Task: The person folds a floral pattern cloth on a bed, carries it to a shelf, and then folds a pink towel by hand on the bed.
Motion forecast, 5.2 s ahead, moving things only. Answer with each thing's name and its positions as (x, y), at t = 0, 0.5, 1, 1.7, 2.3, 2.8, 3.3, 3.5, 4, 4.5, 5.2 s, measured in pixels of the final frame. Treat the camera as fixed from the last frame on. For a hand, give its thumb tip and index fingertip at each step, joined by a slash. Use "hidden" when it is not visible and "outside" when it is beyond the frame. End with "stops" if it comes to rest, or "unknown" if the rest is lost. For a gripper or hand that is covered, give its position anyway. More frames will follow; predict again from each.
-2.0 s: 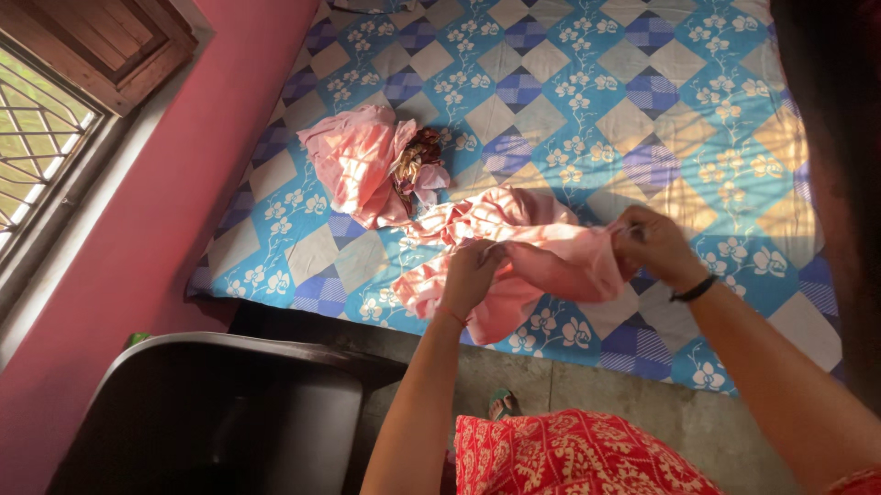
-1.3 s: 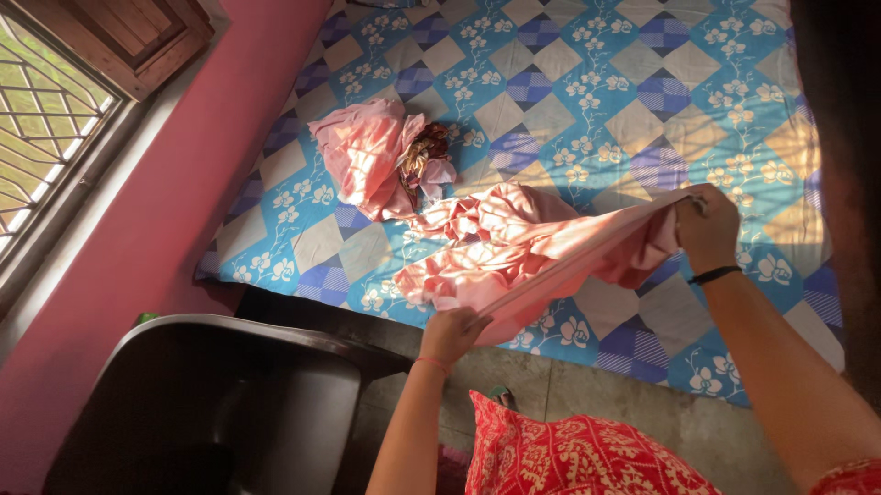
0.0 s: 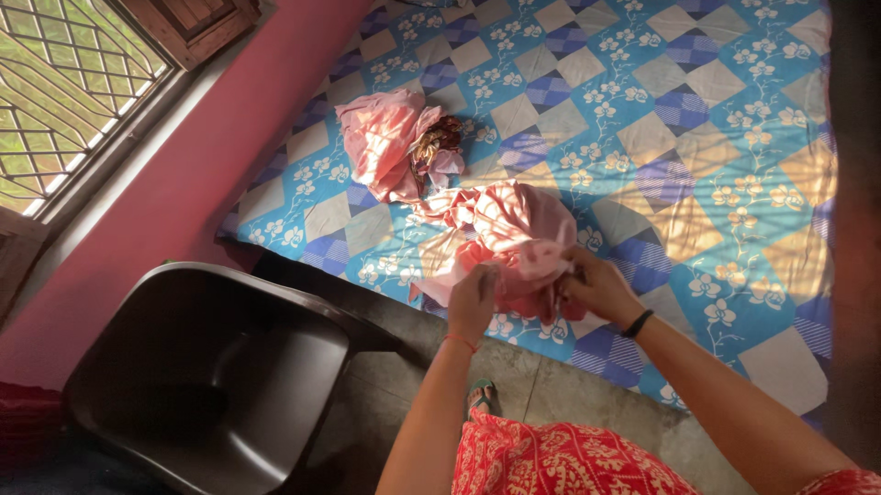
pink fringed cloth: (507, 247) (525, 253) (528, 259) (548, 251) (626, 221) (595, 257) (571, 197) (566, 227) (596, 223) (603, 229) (615, 226)
left hand: (492, 275)/(492, 273) (540, 288)/(534, 287) (458, 314)/(457, 306) (440, 278)/(440, 272) (559, 252)/(556, 263) (539, 227)/(528, 242) (455, 198)/(451, 203) (472, 214)/(468, 220) (536, 214)/(539, 200) (546, 201)/(551, 195) (561, 220)/(568, 207)
right hand: (568, 282)/(562, 261) (558, 293)/(557, 281) (621, 241)/(618, 229) (679, 255)/(675, 238) (627, 247)/(622, 231) (666, 188)/(665, 171) (639, 78)/(675, 43) (629, 157)/(648, 146) (574, 231)/(567, 218) (541, 222)/(561, 198) (575, 223)/(572, 212)

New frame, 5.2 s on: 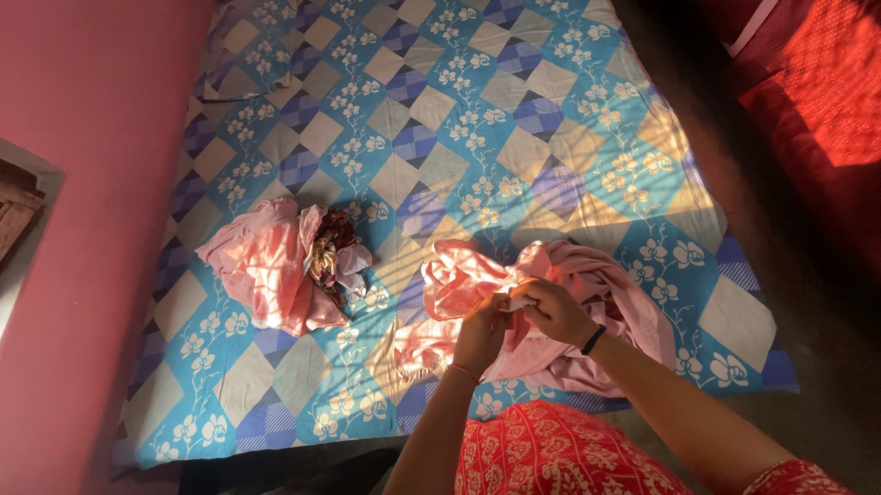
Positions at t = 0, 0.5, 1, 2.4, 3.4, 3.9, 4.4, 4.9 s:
pink fringed cloth: (564, 296) (544, 330) (549, 315) (524, 320) (526, 331) (529, 334) (521, 334) (524, 326)
left hand: (510, 312)/(509, 294) (506, 297)/(509, 285) (463, 323)/(468, 312) (489, 411)/(494, 396) (466, 403)/(471, 387) (444, 353)/(443, 341) (451, 348)/(457, 328) (452, 338)/(457, 322)
right hand: (524, 307)/(516, 298) (542, 298)/(539, 282) (520, 355)/(521, 351) (514, 346)/(504, 345) (494, 342)/(491, 339) (535, 338)/(531, 343) (544, 309)/(541, 302) (539, 334)/(517, 322)

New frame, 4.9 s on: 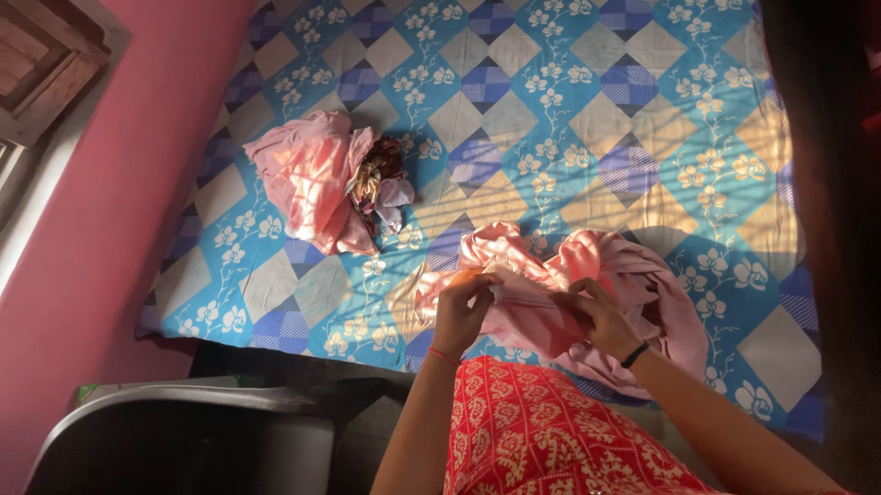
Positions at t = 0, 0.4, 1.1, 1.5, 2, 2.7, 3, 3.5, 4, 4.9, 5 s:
pink fringed cloth: (564, 302) (570, 294) (556, 311) (543, 310) (552, 285) (545, 309) (611, 314) (592, 312) (582, 312) (545, 328) (543, 304)
left hand: (488, 295)/(498, 281) (484, 278)/(495, 266) (440, 299)/(447, 288) (388, 261)/(397, 247) (406, 194)/(408, 189) (406, 234)/(412, 234) (542, 299)/(538, 267) (509, 360)/(518, 347) (441, 328)/(437, 309) (401, 303)/(408, 285) (387, 271)/(393, 251)
right hand: (575, 315)/(556, 297) (556, 311)/(542, 299) (538, 292)/(534, 271) (547, 274)/(534, 255) (587, 206)/(582, 195) (557, 255)/(558, 248) (550, 289)/(548, 275) (566, 362)/(559, 334) (687, 221)/(679, 219) (553, 294)/(555, 296) (572, 231)/(562, 223)

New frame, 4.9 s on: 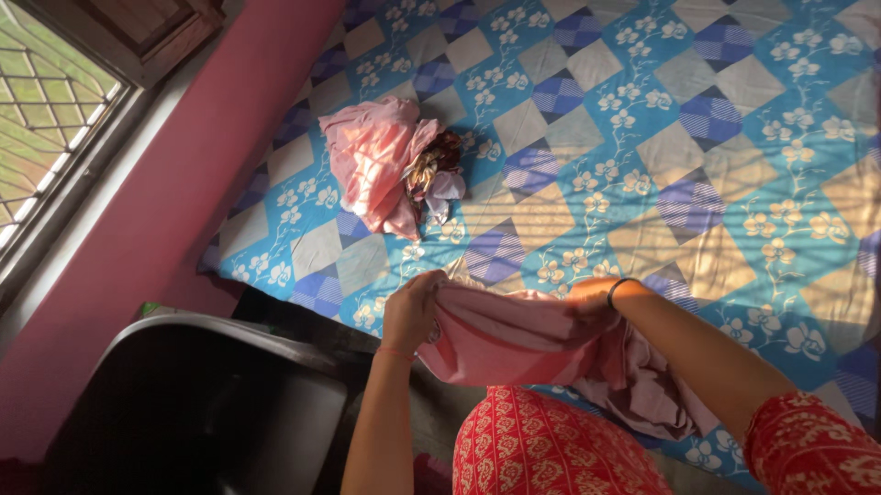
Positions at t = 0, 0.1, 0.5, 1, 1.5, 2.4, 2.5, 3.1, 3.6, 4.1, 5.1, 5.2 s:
pink fringed cloth: (564, 344) (568, 320) (600, 265) (581, 296) (560, 286) (579, 303) (580, 300) (577, 302) (609, 247) (689, 271) (646, 290) (648, 293)
left hand: (431, 289)/(441, 274) (424, 256)/(433, 239) (453, 189)/(466, 173) (458, 341)/(473, 327) (436, 340)/(446, 325) (433, 326)/(436, 320) (433, 329)/(436, 324) (419, 311)/(424, 301) (454, 146)/(460, 132) (503, 140)/(510, 136) (481, 176)/(487, 168) (478, 182)/(485, 172)
right hand: (581, 314)/(582, 316) (613, 256)/(604, 246) (708, 251)/(717, 244) (624, 299)/(624, 288) (544, 265)/(539, 259) (562, 301)/(558, 295) (555, 299)/(556, 298) (614, 332)/(613, 321) (803, 156)/(823, 147) outside (845, 263)/(851, 251) (843, 258)/(848, 249)

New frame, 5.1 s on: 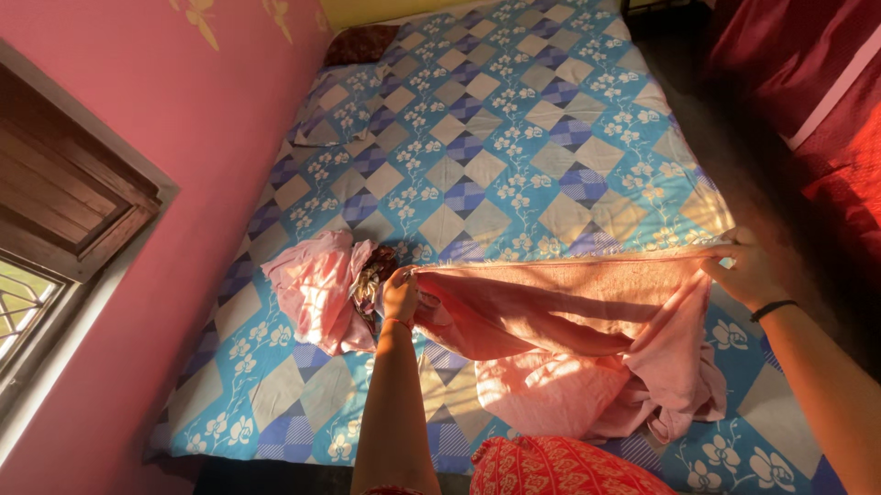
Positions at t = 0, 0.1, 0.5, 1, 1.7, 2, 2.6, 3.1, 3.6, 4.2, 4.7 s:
pink fringed cloth: (578, 330) (580, 332) (580, 333) (583, 357) (597, 346) (576, 344) (571, 301) (564, 276) (507, 327) (469, 322) (454, 332)
left hand: (415, 275)/(418, 267) (413, 280)/(417, 271) (413, 308)/(419, 298) (571, 285)/(561, 251) (557, 251)/(551, 252) (514, 208)/(508, 209) (451, 209)/(444, 212) (393, 182)/(392, 194) (414, 204)/(403, 218) (386, 217)/(380, 236) (362, 245)/(359, 261)
right hand: (704, 263)/(703, 254) (701, 260)/(701, 253) (703, 250)/(701, 246) (618, 266)/(607, 265) (637, 279)/(624, 274) (578, 263)/(588, 231) (672, 188)/(665, 185) (752, 167)/(763, 164) (603, 338)/(613, 321) (508, 291)/(505, 279) (471, 319)/(472, 303)

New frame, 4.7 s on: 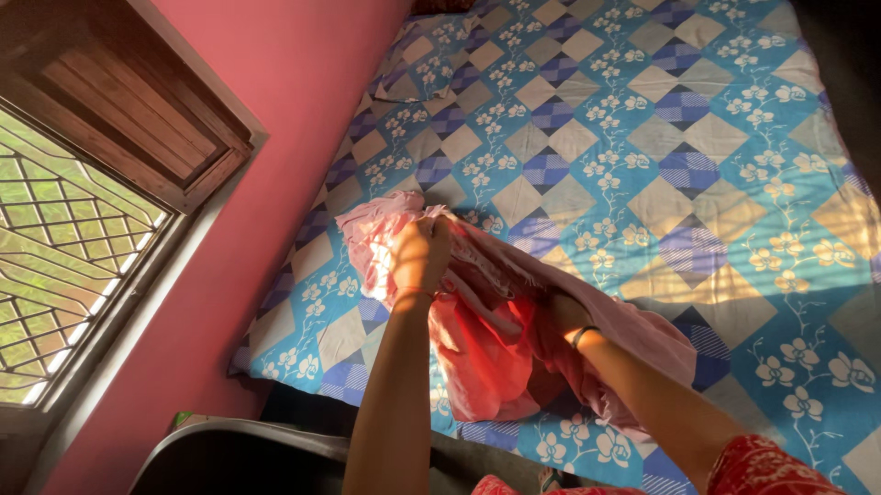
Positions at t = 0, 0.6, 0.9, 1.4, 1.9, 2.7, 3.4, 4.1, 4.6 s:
pink fringed cloth: (523, 319) (498, 336) (505, 358) (523, 368) (537, 380) (583, 334) (653, 215) (670, 298) (662, 318)
left hand: (443, 219)/(436, 234) (390, 242)/(388, 257) (388, 259)/(388, 269) (372, 311)/(375, 313) (392, 378)/(391, 382) (440, 302)/(432, 310) (451, 81)/(449, 84) (476, 194)/(475, 187) (554, 174)/(555, 207)
right hand: (539, 305)/(542, 289) (567, 307)/(574, 287) (566, 362)/(564, 355) (579, 437)/(589, 440) (568, 420)/(567, 407) (777, 259)/(813, 224) outside outside (861, 205)/(874, 196)

